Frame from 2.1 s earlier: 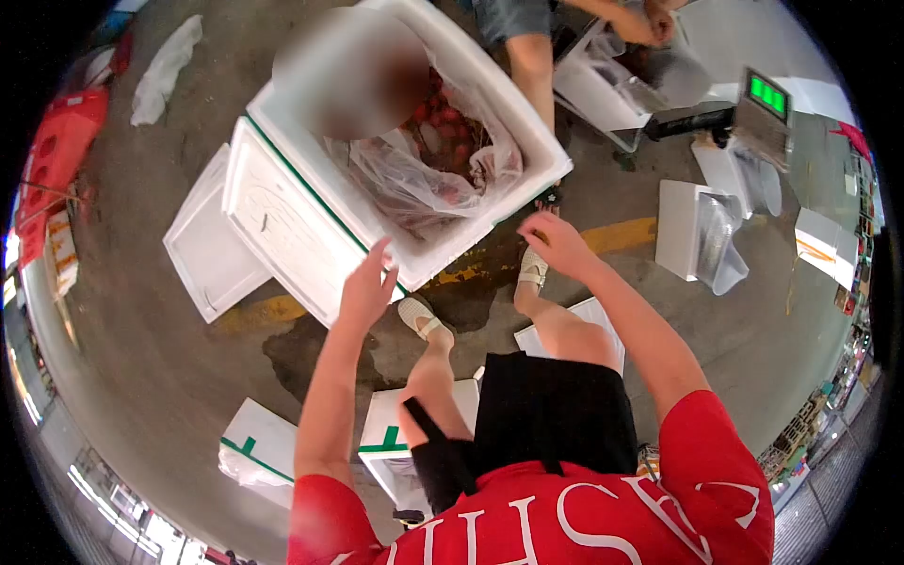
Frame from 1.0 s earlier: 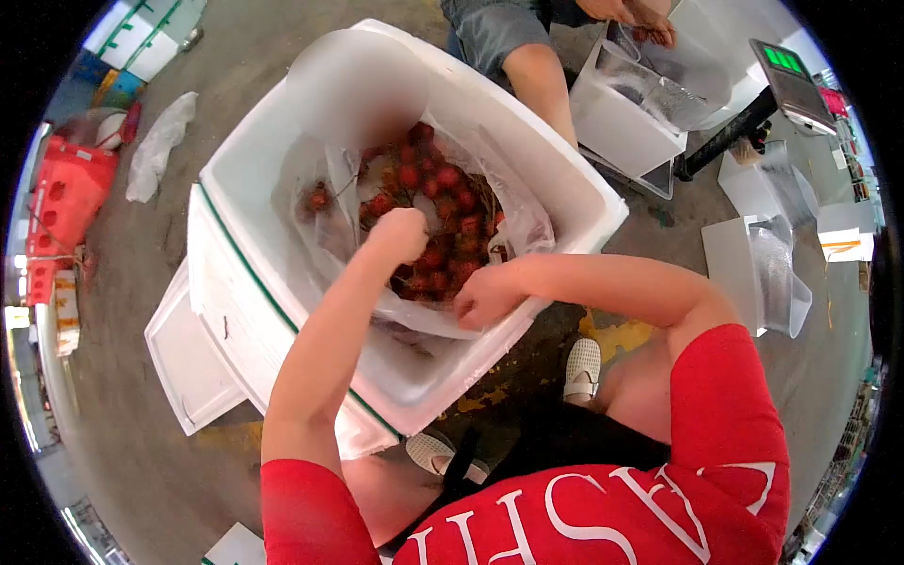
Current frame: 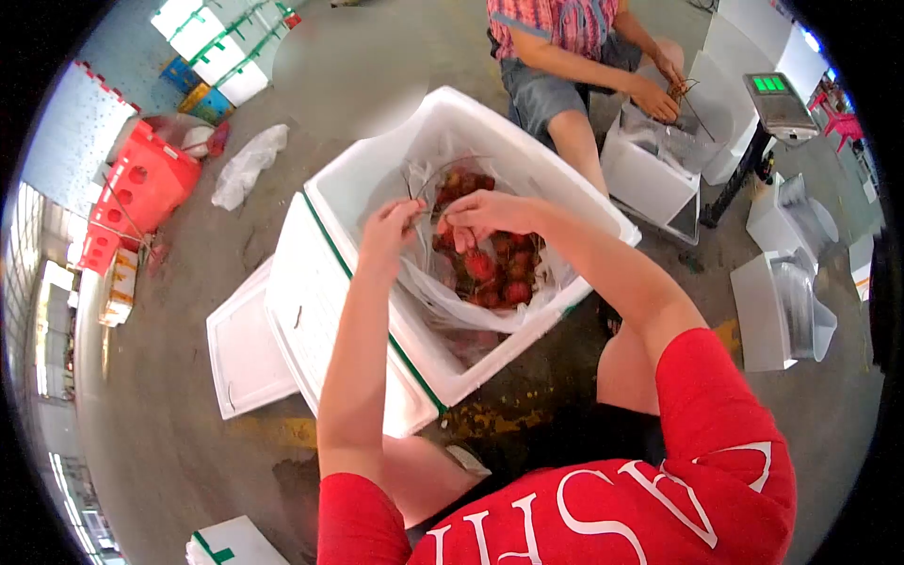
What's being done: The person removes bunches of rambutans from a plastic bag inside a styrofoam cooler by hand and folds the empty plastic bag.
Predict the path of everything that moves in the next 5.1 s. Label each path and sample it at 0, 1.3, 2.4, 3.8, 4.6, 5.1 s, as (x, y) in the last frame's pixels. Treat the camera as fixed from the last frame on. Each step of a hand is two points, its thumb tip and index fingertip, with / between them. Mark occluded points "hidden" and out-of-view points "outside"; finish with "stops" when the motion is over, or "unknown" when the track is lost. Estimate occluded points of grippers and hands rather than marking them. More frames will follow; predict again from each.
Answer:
red rambutan on a long stem: (477, 258) (505, 221) (576, 147) hidden hidden hidden
bunch of red rambutans: hidden hidden (502, 280) (515, 185) (525, 184) (503, 194)
left hand: (414, 202)/(418, 204) (449, 161)/(446, 152) (504, 266)/(504, 260) (492, 142)/(489, 127) (505, 168)/(501, 161) (492, 144)/(487, 153)
right hand: (451, 220)/(444, 233) (486, 169)/(479, 179) (603, 97)/(592, 95) (516, 131)/(510, 142) (521, 132)/(513, 143) (502, 144)/(489, 154)

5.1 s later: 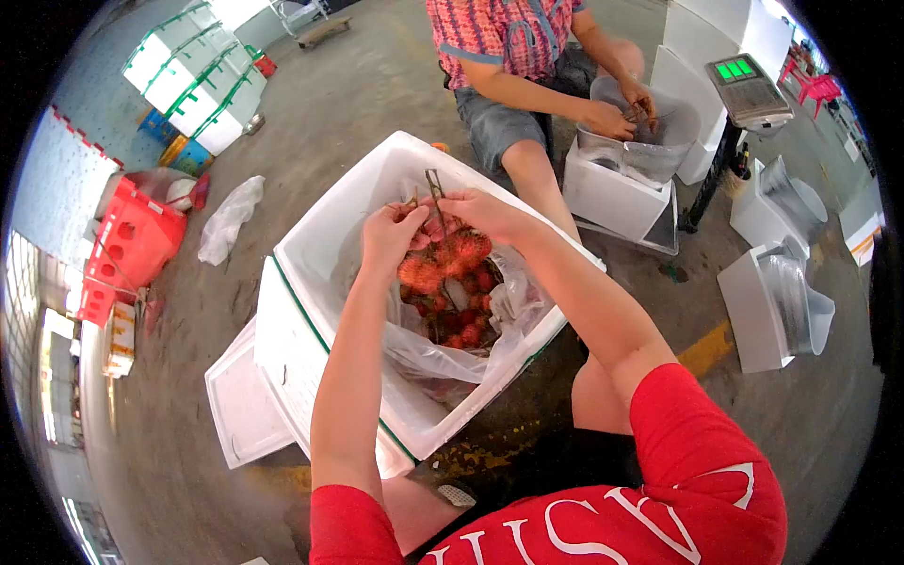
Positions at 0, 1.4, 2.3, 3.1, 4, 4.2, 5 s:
translucent plastic bag: (455, 314) (448, 291) (462, 272) (434, 308) stops
bunch of red rambutans: (445, 254) (545, 170) (658, 113) hidden hidden hidden hidden
left hand: (425, 206)/(424, 214) (450, 331)/(451, 325) (456, 325)/(456, 319) (454, 387)/(457, 376) (449, 395)/(461, 391) (448, 392)/(461, 387) (434, 379)/(436, 378)
right hand: (438, 202)/(428, 213) (568, 132)/(562, 144) (661, 84)/(667, 94) (476, 334)/(475, 324) (495, 287)/(514, 284) (492, 287)/(510, 275) (451, 314)/(439, 304)

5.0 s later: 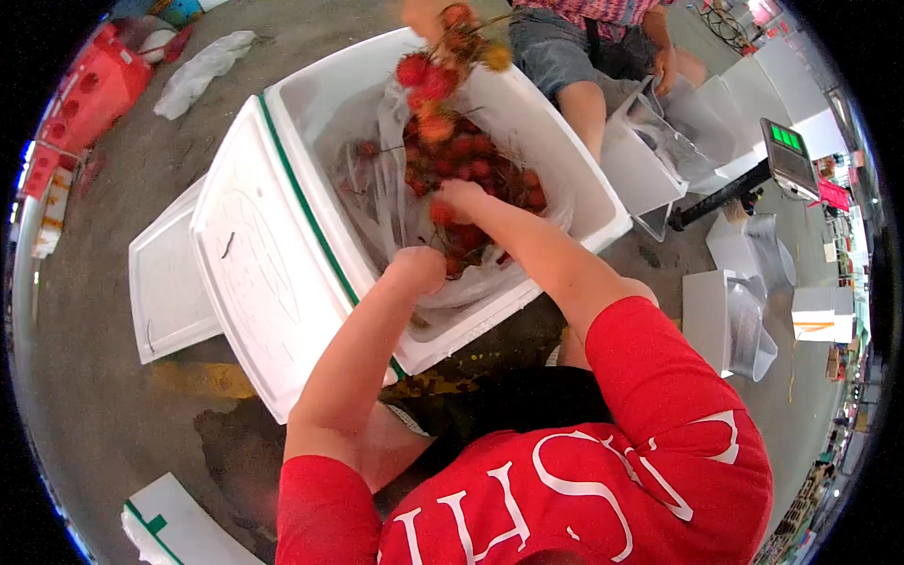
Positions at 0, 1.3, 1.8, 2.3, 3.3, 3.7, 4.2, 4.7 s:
translucent plastic bag: (452, 205) (454, 183) (447, 197) (445, 199) (458, 195) (457, 198) (433, 189) (455, 190)
orange rambutan sprig: hidden hidden (465, 160) (448, 185) (494, 152) (483, 148) hidden hidden
small bunch of yellow-orange rambutans: hidden hidden (430, 128) (430, 128) (430, 128) (430, 128) (427, 133) (517, 90)
right hand: (455, 214)/(441, 201) (449, 220)/(442, 218) (471, 147)/(466, 151) (453, 190)/(455, 189) (515, 122)/(505, 130) (500, 114)/(487, 116) (415, 130)/(431, 132) (525, 39)/(518, 59)

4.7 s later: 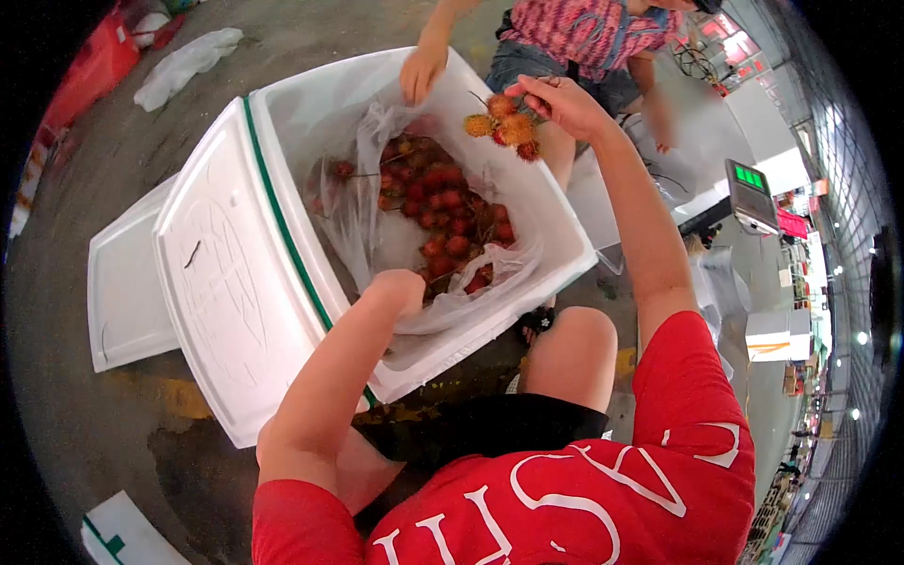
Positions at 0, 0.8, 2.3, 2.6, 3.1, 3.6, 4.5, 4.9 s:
translucent plastic bag: (431, 219) (451, 221) (427, 228) (428, 230) (424, 233) (433, 235) (433, 214) (438, 223)
small bunch of yellow-orange rambutans: (506, 126) (687, 132) hidden hidden hidden hidden hidden hidden
long-stemmed bunch of orange rambutans: hidden hidden (455, 245) (453, 243) (454, 220) (439, 227) (446, 193) (460, 195)
left hand: (410, 304)/(410, 300) (415, 299)/(413, 290) (422, 318)/(428, 315) (423, 325)/(433, 315) (421, 318)/(427, 303) (422, 328)/(429, 321) (447, 268)/(448, 257) (427, 290)/(425, 288)
right hand: (524, 78)/(511, 96) (696, 103)/(693, 112) (474, 244)/(502, 237) (473, 233)/(496, 233) (478, 177)/(481, 183) (478, 225)/(482, 219) (481, 157)/(470, 151) (490, 158)/(480, 152)

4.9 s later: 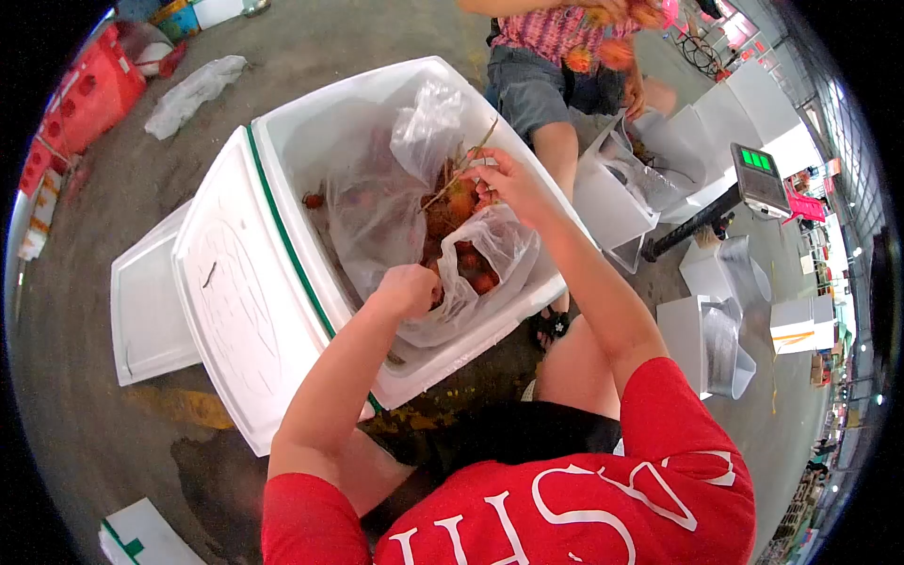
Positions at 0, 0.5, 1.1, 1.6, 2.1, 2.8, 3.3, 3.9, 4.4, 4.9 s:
translucent plastic bag: (435, 233) (470, 250) stops
long-stemmed bunch of orange rambutans: (452, 205) (461, 198) (497, 209) (498, 227) (511, 194) (530, 176) (479, 260) (455, 264) (485, 273) (477, 256)
left hand: (430, 299)/(429, 297) (427, 220)/(425, 204) (459, 174)/(457, 162) (448, 133)/(453, 134) (401, 105)/(417, 126) (348, 125)/(343, 145) (423, 185)/(414, 180) (400, 163)/(402, 172) (424, 187)/(416, 185) (402, 195)/(392, 188)
right hand: (478, 166)/(470, 161) (506, 118)/(490, 129) (508, 126)/(497, 138) (484, 180)/(478, 173) (529, 126)/(514, 126) (532, 122)/(507, 118) (438, 186)/(426, 197) (418, 179)/(422, 187) (416, 217)/(410, 220) (432, 204)/(423, 224)

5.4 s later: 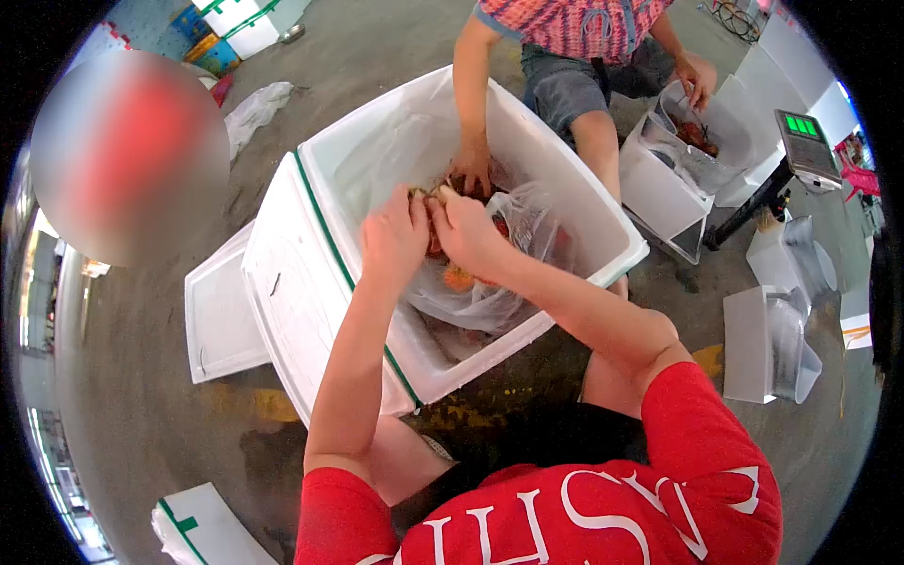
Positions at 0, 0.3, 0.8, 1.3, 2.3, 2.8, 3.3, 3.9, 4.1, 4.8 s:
translucent plastic bag: (480, 254) (480, 254) (516, 238) (515, 230) (526, 216) (512, 222) (515, 225) (486, 250) (482, 253) (463, 245)
long-stemmed bunch of orange rambutans: (459, 268) (466, 250) (622, 83) (728, 66) (717, 133) (706, 130) stops
left hand: (418, 198)/(410, 201) (248, 131)/(230, 123) (475, 273)/(481, 260) (471, 293)/(475, 283) (472, 283)/(475, 275) (469, 302)/(471, 288) (468, 311)/(470, 297) (461, 319)/(458, 313) (477, 342)/(479, 340) (473, 299)/(472, 286)
right hand: (432, 204)/(438, 213) (453, 171)/(444, 193) outside/(628, 12) (744, 7)/(737, 8) (735, 106)/(733, 103) (695, 152)/(681, 134) (470, 303)/(449, 289) (504, 311)/(508, 304) (517, 289)/(529, 286) (504, 265)/(499, 251)

